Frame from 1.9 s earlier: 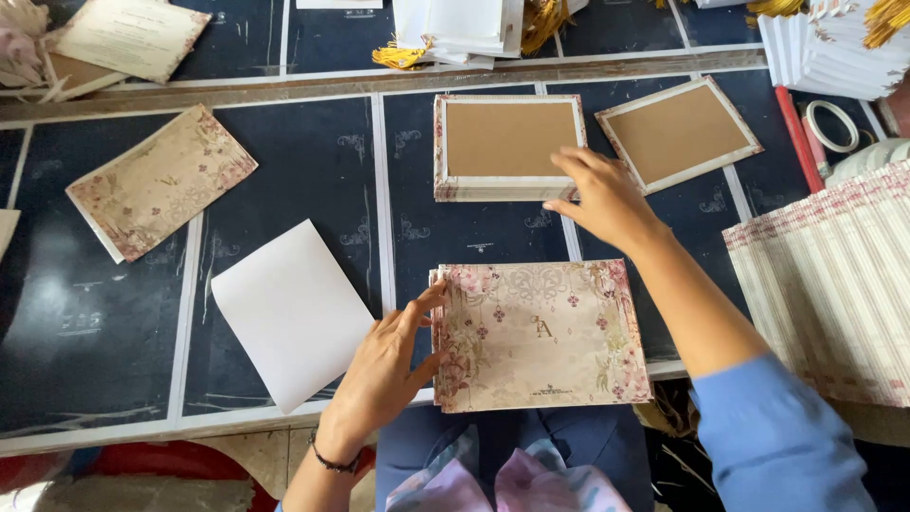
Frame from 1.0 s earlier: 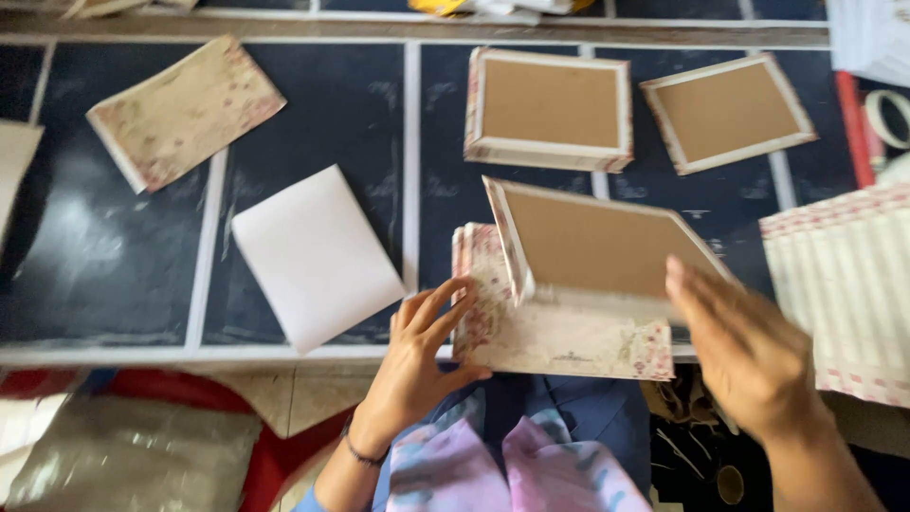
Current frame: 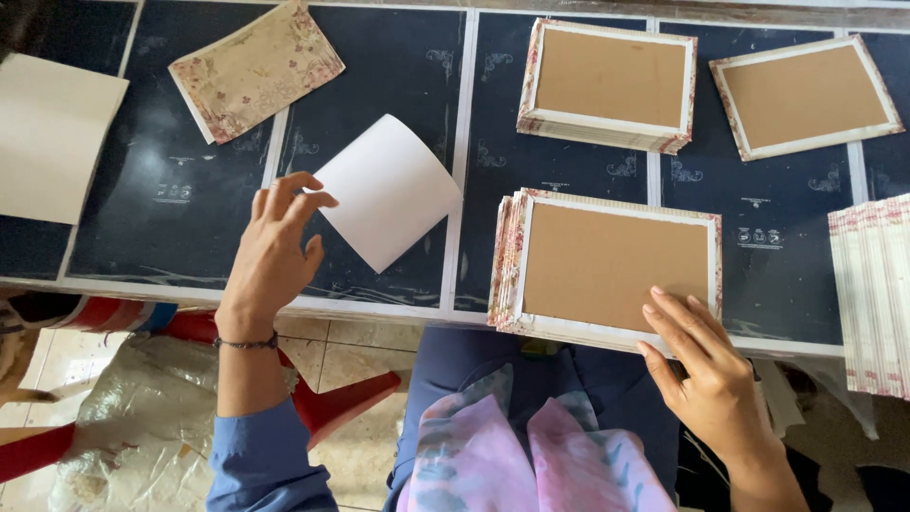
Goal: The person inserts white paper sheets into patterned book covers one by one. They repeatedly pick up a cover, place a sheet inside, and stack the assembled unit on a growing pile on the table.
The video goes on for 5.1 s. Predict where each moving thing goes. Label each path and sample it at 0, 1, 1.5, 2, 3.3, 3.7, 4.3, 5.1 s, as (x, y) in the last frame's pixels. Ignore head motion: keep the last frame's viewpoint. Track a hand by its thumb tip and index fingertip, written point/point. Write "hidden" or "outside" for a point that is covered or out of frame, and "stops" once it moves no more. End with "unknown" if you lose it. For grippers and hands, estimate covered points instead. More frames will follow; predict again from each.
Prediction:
floral sheet with white back: (387, 192) (517, 270) (581, 221) (640, 267) (611, 271) stops
left hand: (306, 241)/(330, 205) (428, 208)/(412, 231) (482, 264)/(458, 241) (519, 290)/(504, 290) (518, 292)/(511, 289) (516, 293)/(508, 290) (514, 298)/(521, 255) (522, 259)/(528, 227)
right hand: (642, 342)/(648, 308) (683, 271)/(733, 244) (631, 311)/(640, 301) (758, 332)/(766, 311) (713, 330)/(723, 315) (711, 332)/(720, 317) (707, 336)/(714, 307) (665, 294)/(694, 235)

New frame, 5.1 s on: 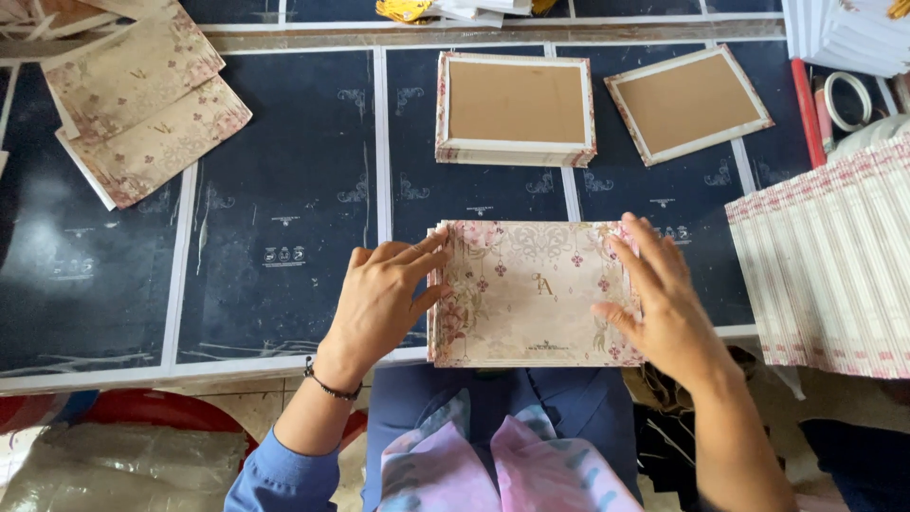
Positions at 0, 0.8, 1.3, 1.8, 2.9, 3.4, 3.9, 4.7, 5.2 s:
brown board with floral border: (515, 102) (515, 102) (519, 91) (549, 295) (530, 293) (536, 317) stops
floral sheet with white back: (164, 145) (164, 145) (164, 145) (164, 145) (158, 142) (305, 236) (135, 185) (465, 290) (560, 255)
floral sheet with white back: hidden hidden hidden hidden hidden (343, 295) (320, 261) (312, 263) (312, 263)
left hand: (449, 288)/(452, 255) (450, 303)/(444, 258) (451, 297)/(441, 250) (432, 286)/(446, 259) (105, 199)/(111, 202) (326, 289)/(322, 296) (43, 232)/(37, 230) (364, 310)/(363, 301) (439, 294)/(413, 250)
right hand: (588, 302)/(606, 242) (550, 170)/(551, 110) (586, 114)/(571, 92) (597, 354)/(584, 339) (576, 355)/(578, 321) (424, 380)/(409, 356) (367, 343)/(356, 343) (533, 312)/(549, 302) (661, 316)/(680, 314)

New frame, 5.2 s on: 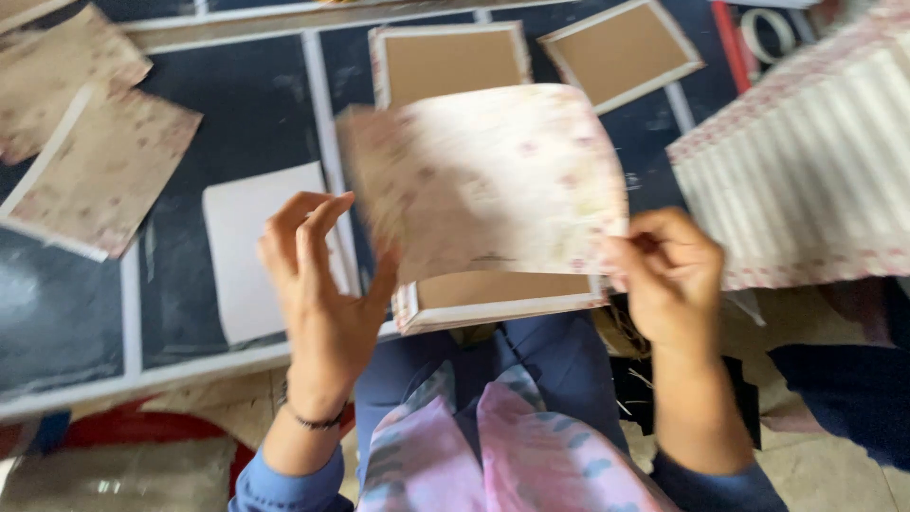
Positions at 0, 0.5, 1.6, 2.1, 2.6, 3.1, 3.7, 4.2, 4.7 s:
floral sheet with white back: (491, 185) (505, 234) (495, 244) stops
left hand: (386, 246)/(349, 201) (414, 284)/(405, 281) (408, 287)/(398, 284) (407, 290)/(396, 288) (412, 290)/(399, 245) (410, 264)/(403, 219) (407, 269)/(401, 225) (407, 266)/(404, 218) (404, 267)/(395, 212)
right hand: (606, 242)/(624, 237) (617, 272)/(621, 267) (588, 283)/(601, 277) (587, 284)/(597, 280) (585, 285)/(592, 265) (585, 288)/(586, 268) (531, 256)/(549, 178) (492, 133)/(488, 65) (537, 63)/(514, 43)

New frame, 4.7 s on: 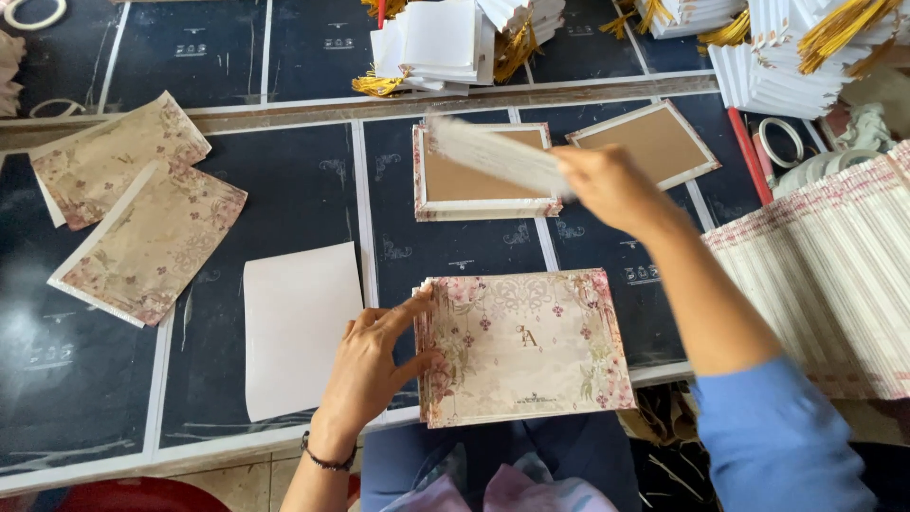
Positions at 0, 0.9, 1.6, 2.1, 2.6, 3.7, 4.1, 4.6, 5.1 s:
brown board with floral border: (500, 156) (517, 350) (525, 375) (525, 375) hidden hidden hidden hidden hidden
floral sheet with white back: (301, 327) (301, 327) (266, 356) (393, 423) (555, 333) (534, 337) (518, 344) (518, 346) (525, 346)
left hand: (435, 357)/(430, 302) (212, 417)/(234, 377) (187, 325)/(185, 330) (366, 370)/(350, 378) (443, 401)/(427, 380) (442, 375)/(427, 373) (440, 376)/(425, 379) (438, 376)/(417, 368) (443, 354)/(436, 317)
right hand: (570, 173)/(549, 153) (558, 430)/(551, 392) (590, 390)/(588, 366) (541, 377)/(544, 383) (661, 387)/(665, 385) (636, 384)/(644, 376) (624, 387)/(631, 384) (622, 388)/(636, 378) (624, 391)/(616, 364)

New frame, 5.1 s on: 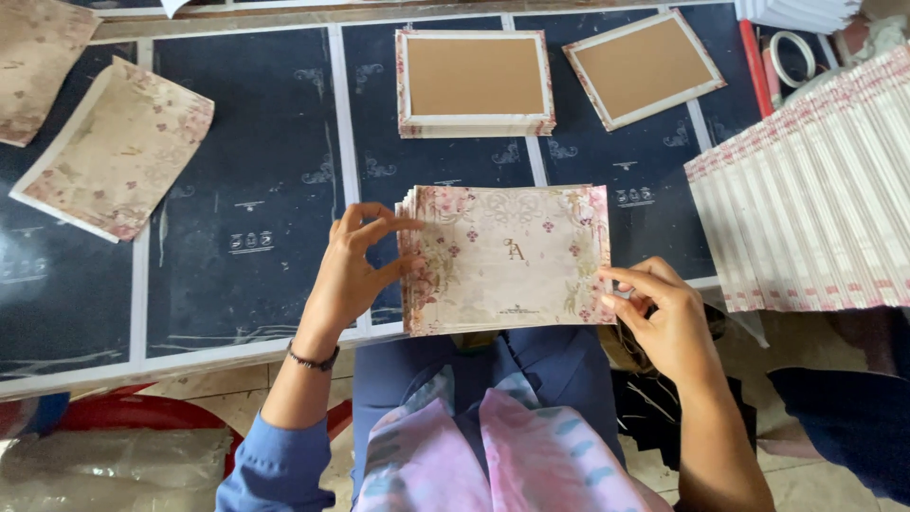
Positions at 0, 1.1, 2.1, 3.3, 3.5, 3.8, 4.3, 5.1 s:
brown board with floral border: (644, 68) (644, 68) (644, 68) (644, 68) (644, 68) (644, 68) (651, 65) (715, 87)
left hand: (427, 257)/(420, 222) (417, 263)/(417, 222) (418, 296)/(419, 214) (480, 268)/(450, 191) (476, 254)/(450, 189) (459, 244)/(442, 189) (377, 253)/(385, 241) (385, 258)/(395, 248)
right hand: (607, 299)/(601, 272) (604, 302)/(602, 272) (606, 306)/(601, 273) (540, 271)/(575, 204) (556, 264)/(594, 197) (558, 261)/(594, 190) (605, 123)/(625, 105) (891, 55)/(856, 62)

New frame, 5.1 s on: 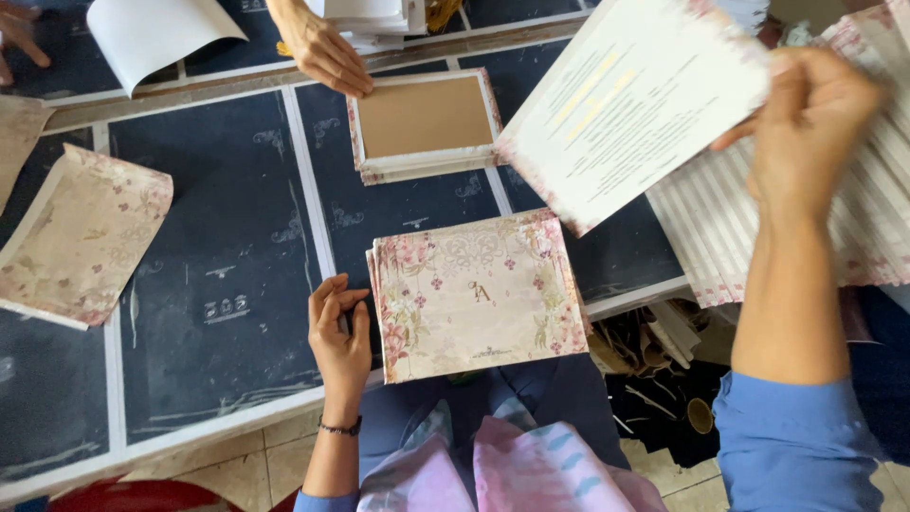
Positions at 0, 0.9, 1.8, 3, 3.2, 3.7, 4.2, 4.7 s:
brown board with floral border: (637, 107) (498, 318) (438, 317) (438, 317) (438, 317) (438, 317) hidden hidden
floral sheet with white back: (80, 236) (80, 236) (62, 232) outside (11, 318) (350, 289) (484, 280) (484, 284)
floral sheet with white back: hidden hidden hidden (218, 303) (193, 324) stops
left hand: (357, 304)/(366, 293) (406, 362)/(364, 305) (99, 319)/(95, 299) outside outside (274, 297)/(258, 239) (393, 339)/(384, 338) (399, 337)/(386, 336)
right hand: (782, 62)/(755, 71) (560, 375)/(610, 276) (643, 287)/(645, 257) (301, 323)/(309, 312) (241, 301)/(253, 256) (471, 280)/(487, 285) (590, 298)/(604, 285) (585, 303)/(597, 291)

